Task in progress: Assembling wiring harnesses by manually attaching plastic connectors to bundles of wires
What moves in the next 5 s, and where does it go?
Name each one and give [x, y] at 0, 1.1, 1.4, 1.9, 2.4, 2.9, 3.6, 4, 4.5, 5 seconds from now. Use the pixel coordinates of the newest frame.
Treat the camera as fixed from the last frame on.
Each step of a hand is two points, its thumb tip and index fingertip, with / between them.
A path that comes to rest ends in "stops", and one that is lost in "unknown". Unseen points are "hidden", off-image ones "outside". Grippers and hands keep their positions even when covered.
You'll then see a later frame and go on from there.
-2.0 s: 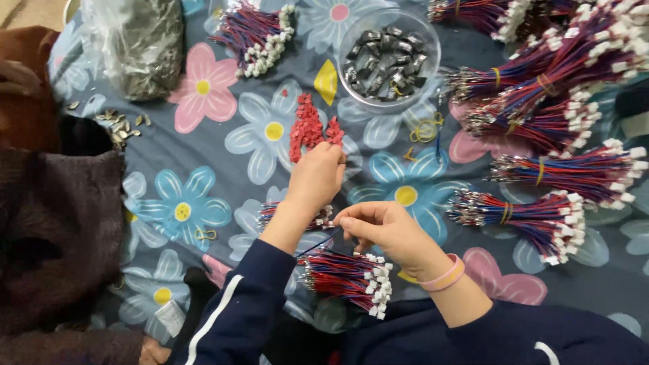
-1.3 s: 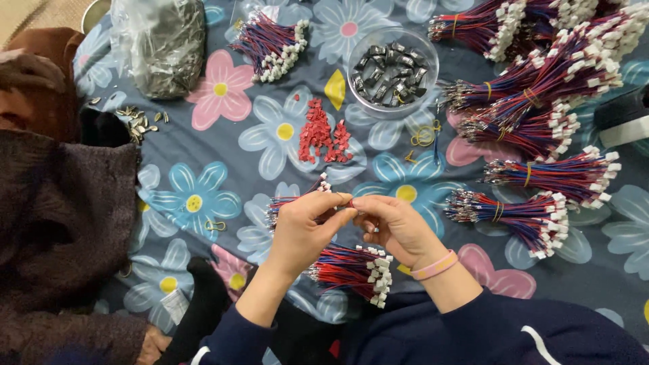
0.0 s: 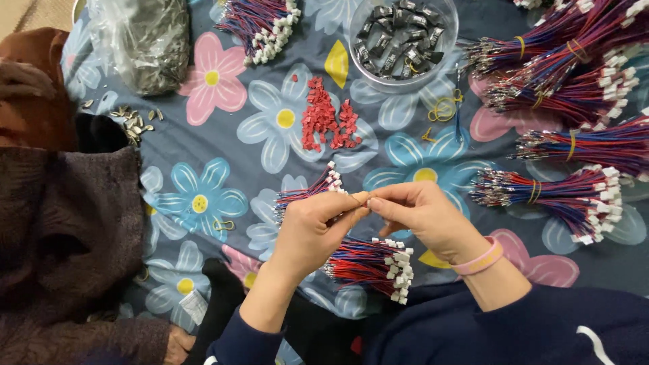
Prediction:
red and blue wire with white plug: [342, 214] [312, 196] hidden hidden hidden hidden hidden hidden hidden hidden
red and blue wire with white plug: hidden hidden hidden [352, 252] [349, 228] [360, 219] [337, 213] [339, 211] [342, 213] [343, 215]
left hand: [364, 212]/[368, 206] [325, 197]/[327, 193] [321, 178]/[319, 178] [331, 141]/[323, 145] [355, 165]/[349, 165] [367, 210]/[360, 210] [362, 208]/[363, 208] [369, 211]/[365, 198] [366, 208]/[366, 201] [368, 208]/[371, 207]
right hand: [365, 201]/[357, 197] [357, 229]/[361, 221] [378, 257]/[387, 252] [360, 257]/[365, 258] [368, 215]/[364, 213] [372, 200]/[365, 207] [372, 203]/[366, 206] [370, 203]/[363, 204] [369, 204]/[368, 206] [373, 197]/[368, 202]

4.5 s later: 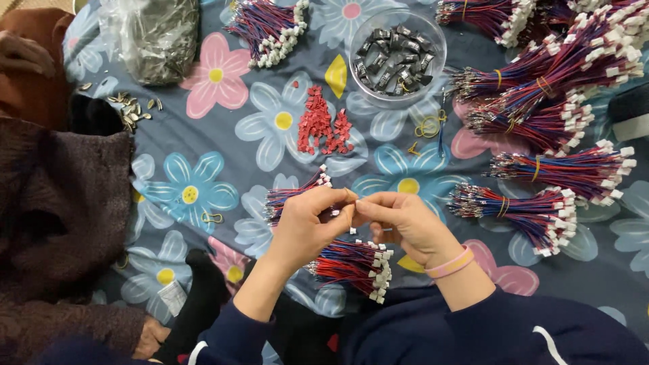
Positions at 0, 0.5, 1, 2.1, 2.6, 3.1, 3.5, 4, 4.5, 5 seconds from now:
red and blue wire with white plug: hidden hidden hidden hidden [344, 199] [331, 197] [333, 206] [340, 210] [341, 213] [313, 181]
left hand: [355, 207]/[356, 200] [357, 206]/[361, 206] [355, 207]/[357, 207] [321, 153]/[320, 150] [353, 187]/[352, 184] [350, 194]/[352, 190] [345, 198]/[350, 199] [351, 205]/[355, 205] [353, 210]/[354, 210] [325, 177]/[327, 173]
right hand: [357, 205]/[356, 208] [362, 199]/[357, 204] [364, 198]/[362, 207] [353, 231]/[362, 231] [356, 191]/[348, 195] [361, 197]/[350, 191] [361, 198]/[355, 202] [357, 199]/[350, 201] [361, 205]/[357, 209] [374, 254]/[380, 251]

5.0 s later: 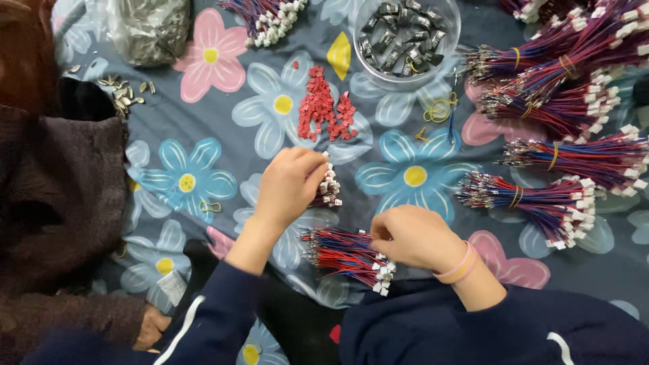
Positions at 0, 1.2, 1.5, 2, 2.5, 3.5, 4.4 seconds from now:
red and blue wire with white plug: hidden hidden hidden hidden hidden [348, 252] [364, 198]
left hand: [325, 167]/[326, 163] [375, 191]/[374, 182] [370, 196]/[372, 190] [367, 196]/[371, 200] [363, 193]/[364, 190] [325, 129]/[323, 128] [372, 188]/[373, 179]
right hand: [375, 248]/[382, 244] [377, 184]/[368, 184] [379, 182]/[378, 178] [374, 190]/[368, 192] [368, 186]/[364, 193] [367, 239]/[360, 237] [380, 188]/[373, 187]

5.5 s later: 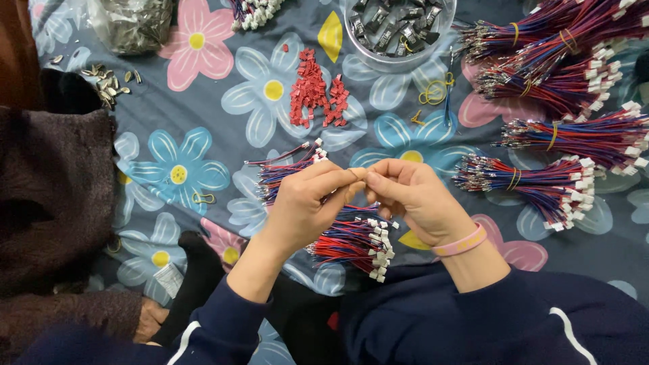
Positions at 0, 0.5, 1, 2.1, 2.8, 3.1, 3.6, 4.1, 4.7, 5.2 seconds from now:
red and blue wire with white plug: [336, 192] [308, 169] hidden hidden hidden hidden hidden hidden hidden hidden
red and blue wire with white plug: hidden hidden [353, 209] [336, 182] [331, 184] [332, 189] [333, 190] hidden hidden hidden
red and blue wire with white plug: hidden hidden hidden hidden hidden hidden hidden [354, 210] [362, 178] [351, 163]
left hand: [356, 182]/[362, 183] [330, 167]/[337, 156] [323, 128]/[319, 121] [359, 189]/[361, 179] [348, 181]/[352, 177] [355, 187]/[360, 181] [364, 190]/[363, 187] [334, 137]/[332, 134] [361, 133]/[360, 127] [374, 170]/[375, 154]
right hand: [365, 173]/[361, 181] [374, 187]/[372, 185] [377, 208]/[386, 206] [359, 184]/[356, 184] [358, 178]/[353, 174] [358, 184]/[353, 178] [360, 183]/[354, 181] [384, 216]/[388, 214] [380, 163]/[377, 166] [379, 162]/[368, 161]

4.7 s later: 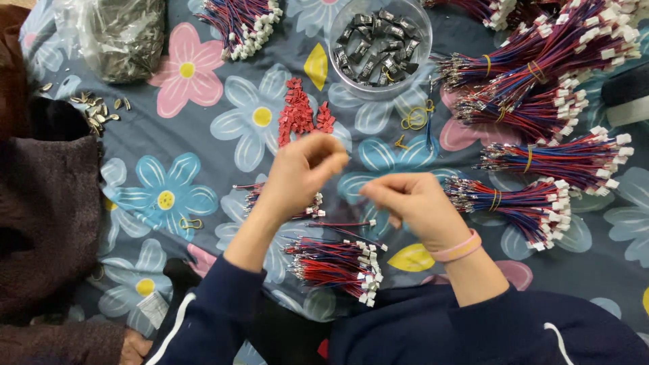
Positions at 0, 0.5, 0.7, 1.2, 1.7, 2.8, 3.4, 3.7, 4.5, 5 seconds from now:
red and blue wire with white plug: [348, 203] [337, 189] [330, 195] [335, 200] [336, 206] hidden hidden hidden hidden hidden
red and blue wire with white plug: hidden hidden hidden hidden hidden [334, 219] [333, 191] [324, 196] [324, 212] hidden
left hand: [346, 160]/[345, 154] [359, 196]/[359, 182] [357, 198]/[360, 189] [355, 197]/[362, 192] [355, 200]/[355, 204] [321, 145]/[321, 143] [356, 193]/[358, 184] [345, 199]/[348, 193] [343, 206]/[344, 208] [289, 154]/[288, 149]
right hand: [366, 188]/[362, 191] [364, 187]/[354, 186] [363, 194]/[366, 169] [360, 189]/[353, 187] [359, 191]/[353, 195] [351, 213]/[343, 206] [357, 188]/[354, 187] [351, 194]/[357, 168] [347, 201]/[345, 205] [382, 252]/[385, 244]

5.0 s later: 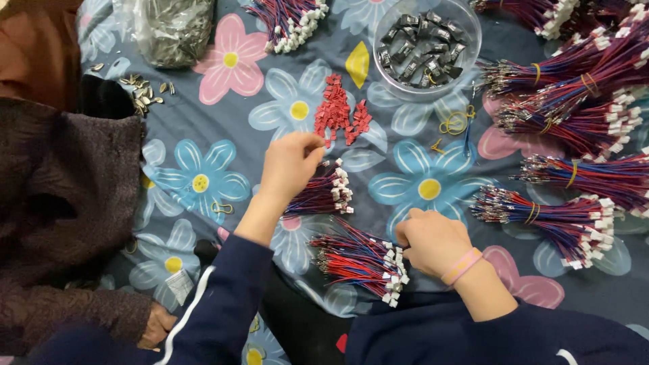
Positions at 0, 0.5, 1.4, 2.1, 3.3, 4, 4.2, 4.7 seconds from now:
red and blue wire with white plug: hidden [375, 211] [370, 205] [358, 196] [313, 178] hidden hidden hidden
red and blue wire with white plug: hidden hidden hidden hidden hidden [367, 185] [381, 197] [366, 193]
small red plastic clip: hidden hidden hidden hidden hidden hidden [396, 179] [389, 191]
left hand: [323, 151]/[323, 145] [322, 138]/[325, 135] [382, 194]/[383, 190] [383, 197]/[384, 188] [332, 176]/[330, 172] [367, 154]/[373, 154] [388, 181]/[393, 180] [387, 194]/[390, 190]
right hand: [408, 257]/[411, 249] [391, 215]/[384, 207] [385, 193]/[376, 197] [389, 194]/[386, 188] [398, 271]/[398, 265] [392, 190]/[386, 185] [398, 188]/[391, 187] [397, 194]/[399, 168]

